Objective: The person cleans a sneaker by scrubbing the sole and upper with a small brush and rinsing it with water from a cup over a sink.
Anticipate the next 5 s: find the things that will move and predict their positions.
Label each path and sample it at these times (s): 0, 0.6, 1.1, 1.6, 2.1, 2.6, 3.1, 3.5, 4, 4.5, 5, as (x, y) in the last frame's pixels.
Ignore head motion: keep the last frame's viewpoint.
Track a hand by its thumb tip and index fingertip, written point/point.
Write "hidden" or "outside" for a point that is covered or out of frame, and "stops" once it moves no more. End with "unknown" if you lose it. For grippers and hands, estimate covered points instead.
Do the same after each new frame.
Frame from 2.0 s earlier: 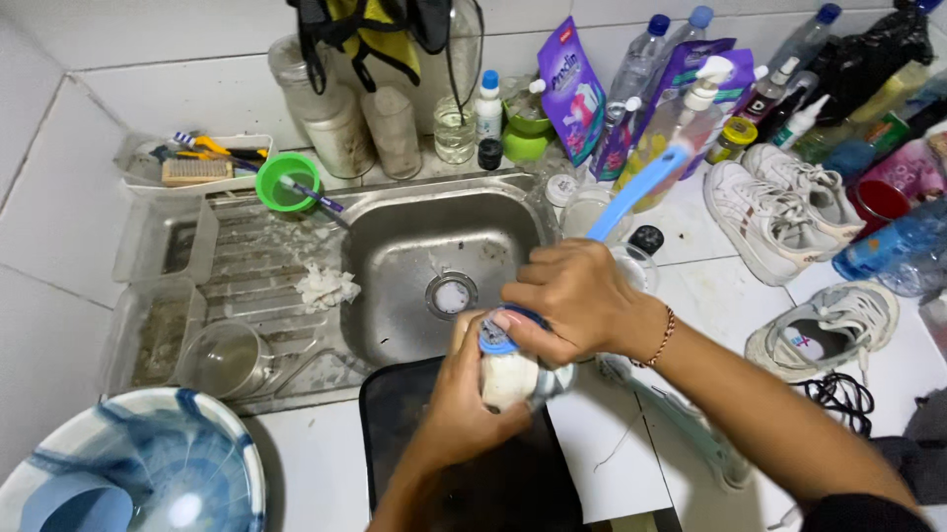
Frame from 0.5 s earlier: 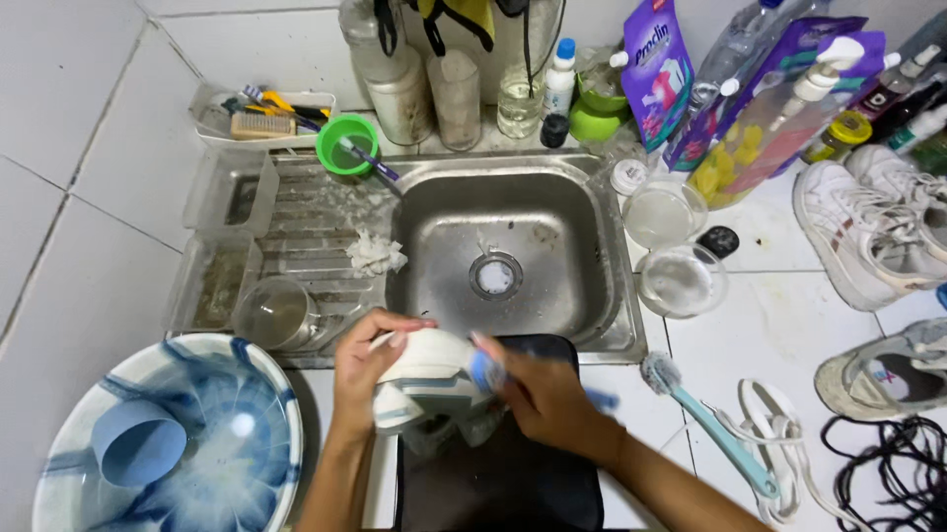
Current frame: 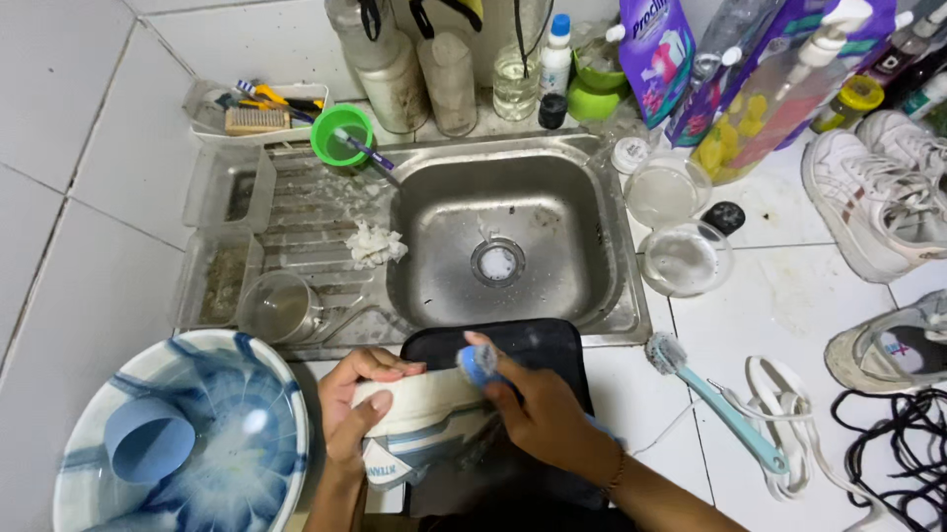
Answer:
white sneaker with blue stripes: (426, 420) (403, 468) (437, 463) (415, 459) (432, 466) (435, 460) (439, 449) (432, 458) (419, 455) (425, 465) (419, 480)
blue long-handled scrub brush: (533, 399) (496, 443) (520, 441) (510, 476) (567, 469) (556, 460) (508, 499) (509, 484) (527, 457) (543, 404) (546, 430)
left hand: (385, 399)/(399, 382) (316, 434)/(389, 436) (327, 420)/(418, 411) (272, 448)/(366, 430) (268, 491)/(364, 465) (283, 491)/(364, 463) (280, 510)/(355, 479) (283, 506)/(353, 476) (274, 492)/(341, 462) (287, 504)/(343, 479) (374, 507)/(393, 455)
right hand: (487, 385)/(468, 342) (424, 468)/(422, 433) (453, 453)/(433, 387) (437, 475)/(419, 409) (507, 454)/(495, 436) (500, 438)/(490, 447) (432, 496)/(424, 432) (440, 463)/(423, 413) (473, 458)/(455, 409) (519, 376)/(516, 355) (493, 367)/(495, 380)

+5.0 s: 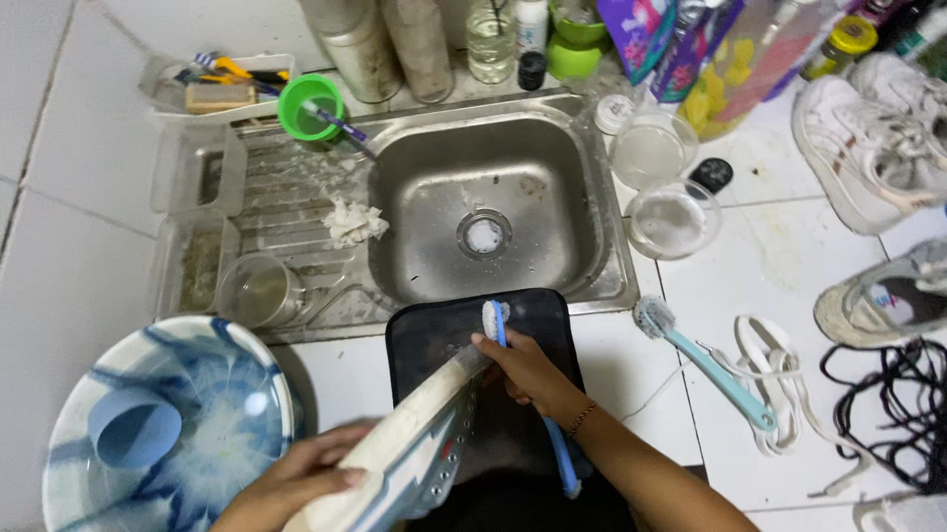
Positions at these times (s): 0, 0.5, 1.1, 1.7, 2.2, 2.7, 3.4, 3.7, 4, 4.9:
white sneaker with blue stripes: (405, 452) (458, 314) (443, 325) (415, 321) (400, 330) (399, 331) (415, 327) (422, 324) (453, 310) (453, 302)
blue long-handled scrub brush: (533, 396) (532, 279) (524, 299) (511, 375) (504, 354) (486, 329) (568, 352) (545, 347) (535, 364) (576, 335)
left hand: (360, 481)/(379, 429) (468, 405)/(421, 311) (343, 245)/(449, 235) (301, 264)/(416, 252) (278, 300)/(392, 258) (281, 291)/(382, 254) (359, 253)/(383, 240) (398, 254)/(395, 262) (465, 266)/(474, 220) (374, 238)/(421, 242)
right hand: (476, 336)/(480, 349) (472, 262)/(481, 213) (455, 303)/(449, 277) (480, 376)/(445, 343) (450, 335)/(423, 283) (437, 321)/(396, 267) (511, 340)/(467, 301) (521, 340)/(523, 292) (512, 347)/(523, 292) (553, 337)/(515, 286)

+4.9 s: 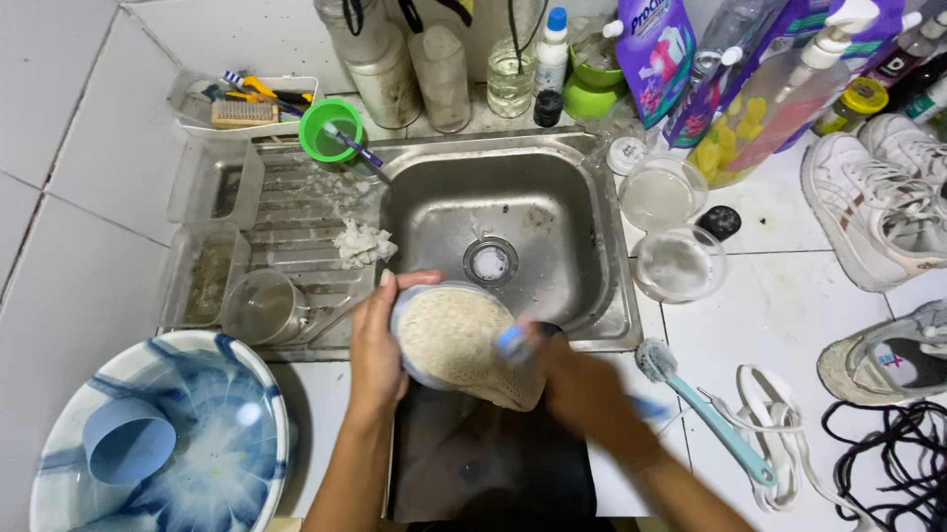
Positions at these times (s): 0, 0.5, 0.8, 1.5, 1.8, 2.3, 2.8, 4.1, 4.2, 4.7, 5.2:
white sneaker with blue stripes: (462, 343) (485, 328) (485, 331) (483, 344) (485, 350) (483, 364) (483, 356) (472, 338) (470, 341) (482, 352) (462, 379)
blue long-handled scrub brush: (580, 378) (544, 384) (528, 404) (521, 418) (510, 403) (513, 428) (524, 408) (509, 390) (547, 411) (518, 404) (537, 365)
left hand: (389, 276)/(434, 281) (410, 265)/(466, 274) (382, 270)/(460, 272) (355, 304)/(450, 286) (353, 312)/(450, 290) (332, 305)/(462, 306) (331, 306)/(463, 294) (314, 291)/(439, 281) (310, 298)/(431, 284) (323, 326)/(455, 296) (355, 389)/(422, 295)
right hand: (556, 378)/(522, 324) (499, 372)/(488, 324) (483, 393)/(469, 342) (477, 410)/(464, 350) (464, 392)/(455, 337) (456, 425)/(431, 374) (472, 405)/(462, 352) (476, 392)/(446, 350) (500, 404)/(483, 369) (464, 404)/(451, 356) (482, 345)/(479, 302)

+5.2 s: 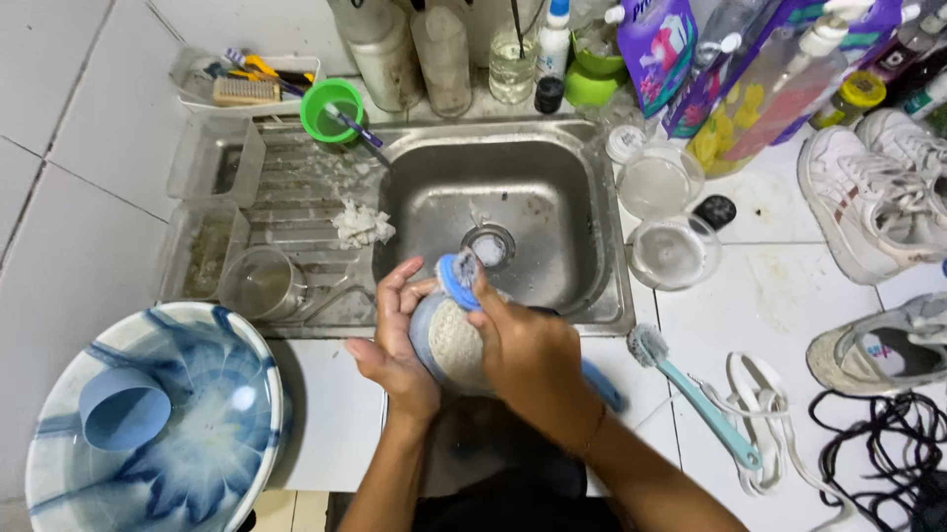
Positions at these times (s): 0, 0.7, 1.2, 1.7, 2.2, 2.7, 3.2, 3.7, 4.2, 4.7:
white sneaker with blue stripes: (456, 344) (461, 362) (432, 406) (433, 423) (448, 434) (441, 429) (437, 428) (430, 423) (435, 419) (438, 408)
blue long-handled scrub brush: (530, 337) (559, 382) (570, 353) (566, 354) (494, 400) (545, 385) (544, 400) (523, 458) (486, 406) (576, 390)
left hand: (351, 347)/(419, 264) (353, 388)/(379, 313) (388, 424)/(377, 373) (410, 455)/(387, 393) (421, 486)/(382, 432) (410, 476)/(384, 415) (406, 478)/(383, 400) (404, 518)/(385, 397) (397, 511)/(391, 391) (415, 491)/(395, 382)
right hand: (477, 315)/(475, 274) (518, 359)/(512, 315) (524, 330)/(547, 367) (522, 329)/(532, 360) (430, 378)/(453, 422) (508, 367)/(505, 363) (497, 354)/(503, 397) (467, 431)/(465, 382) (425, 454)/(394, 421) (529, 392)/(516, 384)

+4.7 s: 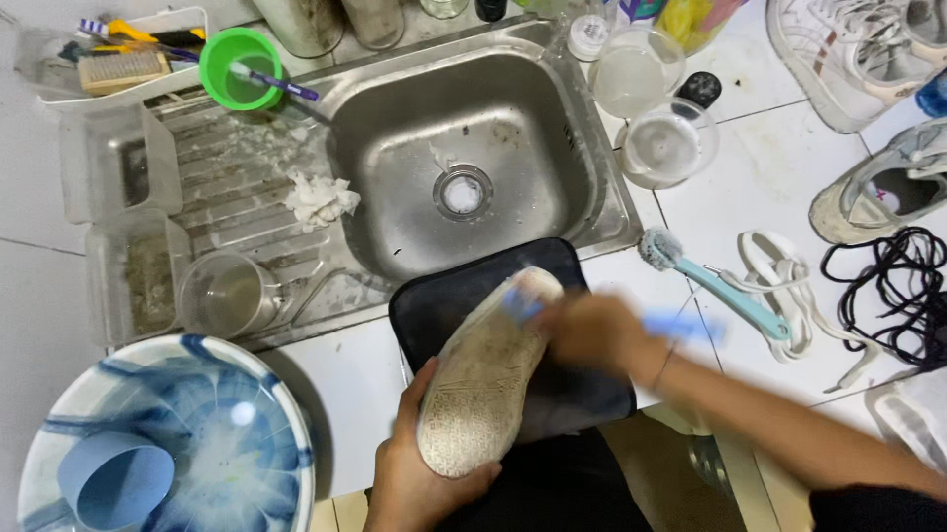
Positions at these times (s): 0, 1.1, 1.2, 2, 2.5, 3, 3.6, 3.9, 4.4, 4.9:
white sneaker with blue stripes: (485, 377) (491, 389) (489, 390) (493, 314) (497, 314) (465, 297) (460, 314) (456, 317) (439, 310) (430, 323)
blue long-handled scrub brush: (610, 316) (622, 386) (606, 428) (648, 281) (659, 269) (548, 279) (556, 294) (525, 313) (502, 356) (514, 327)
left hand: (490, 468)/(428, 363) (509, 488)/(430, 399) (504, 486)/(430, 399) (482, 467)/(365, 397) (483, 442)/(363, 405) (482, 371)/(445, 339) (418, 202)/(450, 202) (405, 225)/(436, 220) (359, 241)/(398, 231) (356, 259)/(388, 244)
right hand: (563, 332)/(545, 327) (555, 344)/(567, 359) (529, 406)/(525, 360) (643, 311)/(648, 156) (615, 306)/(646, 152) (514, 302)/(491, 202) (484, 274)/(491, 196) (476, 303)/(456, 307) (458, 346)/(438, 297) (468, 312)/(456, 304)

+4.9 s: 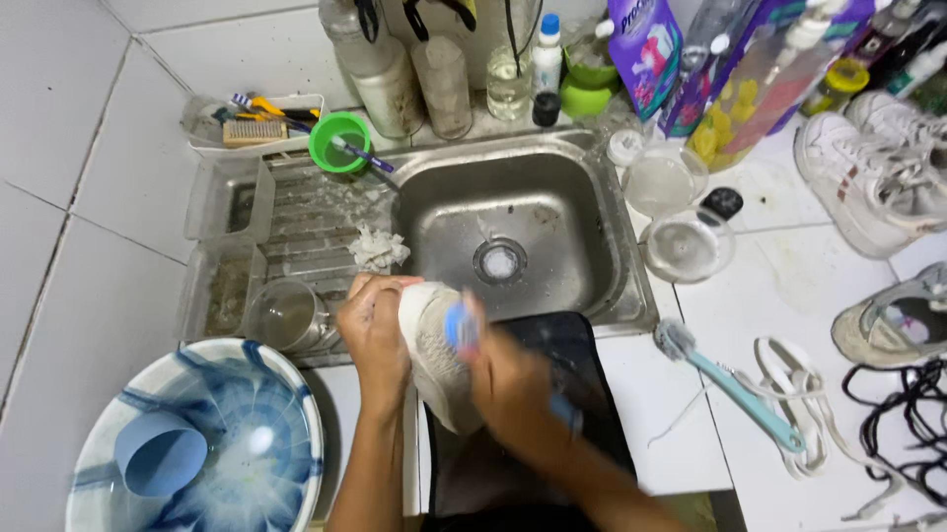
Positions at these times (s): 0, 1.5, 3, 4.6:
white sneaker with blue stripes: (441, 355) (450, 362) (413, 431) (397, 426)
blue long-handled scrub brush: (512, 372) (514, 345) (483, 481) (409, 525)
left hand: (393, 291)/(420, 284) (398, 299)/(421, 295) (332, 467)/(325, 459) (292, 472)/(297, 478)
right hand: (474, 352)/(466, 344) (450, 331)/(460, 291) (418, 471)/(416, 412) (331, 501)/(309, 446)

